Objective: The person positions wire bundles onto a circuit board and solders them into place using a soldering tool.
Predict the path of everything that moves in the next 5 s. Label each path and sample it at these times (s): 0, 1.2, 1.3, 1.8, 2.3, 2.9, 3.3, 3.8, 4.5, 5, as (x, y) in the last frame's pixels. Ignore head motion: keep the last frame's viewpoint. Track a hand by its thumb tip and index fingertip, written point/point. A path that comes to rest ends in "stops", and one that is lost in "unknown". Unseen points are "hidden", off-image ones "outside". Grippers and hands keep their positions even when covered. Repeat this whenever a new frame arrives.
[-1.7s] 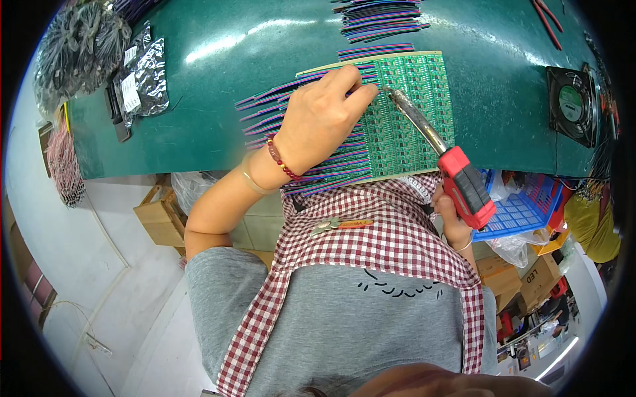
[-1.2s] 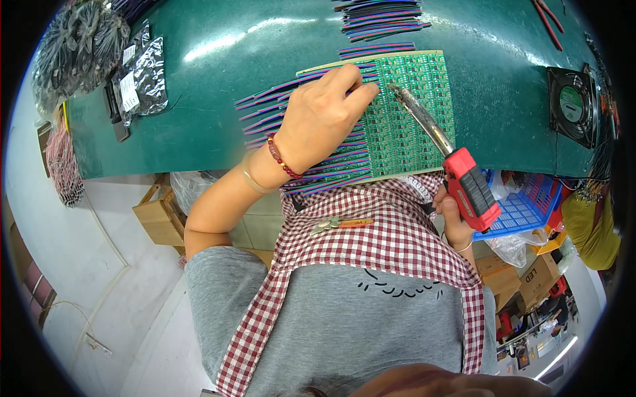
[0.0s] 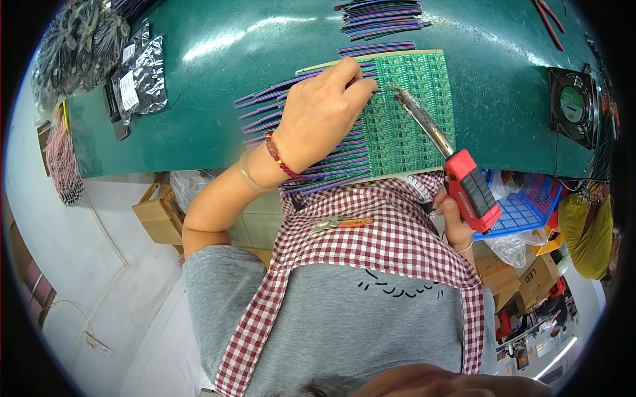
left hand: (363, 95)/(368, 88) (364, 95)/(368, 88) (364, 96)/(369, 89) (367, 97)/(369, 90) (365, 95)/(368, 87) (365, 107)/(371, 101) (363, 109)/(374, 102) (366, 109)/(373, 104) (363, 107)/(370, 101) (367, 106)/(369, 101)
right hand: (441, 199)/(446, 173) (435, 201)/(438, 191) (436, 201)/(438, 194) (433, 202)/(437, 194) (446, 203)/(453, 172) (444, 208)/(451, 175) (440, 206)/(446, 176) (443, 207)/(448, 176) (432, 203)/(435, 193) (439, 206)/(438, 196)

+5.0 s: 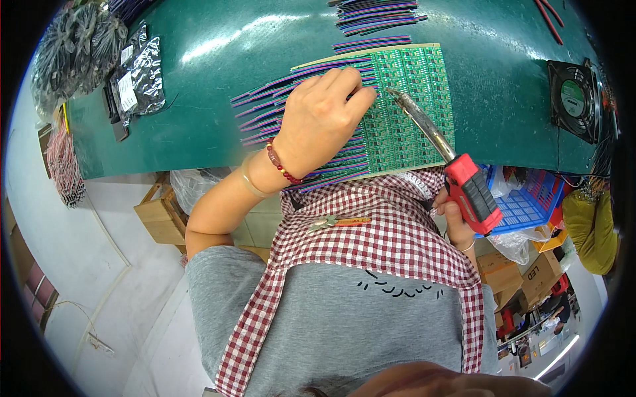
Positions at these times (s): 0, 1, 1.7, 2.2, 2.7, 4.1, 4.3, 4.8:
red and black soldering gun: (466, 183) (463, 184) (459, 183) (459, 185) (463, 184) (474, 181) (480, 177) (515, 175)
right hand: (439, 203)/(439, 193) (436, 204)/(438, 196) (435, 202)/(437, 193) (435, 203)/(437, 195) (436, 203)/(438, 194) (442, 198)/(447, 187) (450, 195)/(452, 186) (491, 191)/(491, 159)

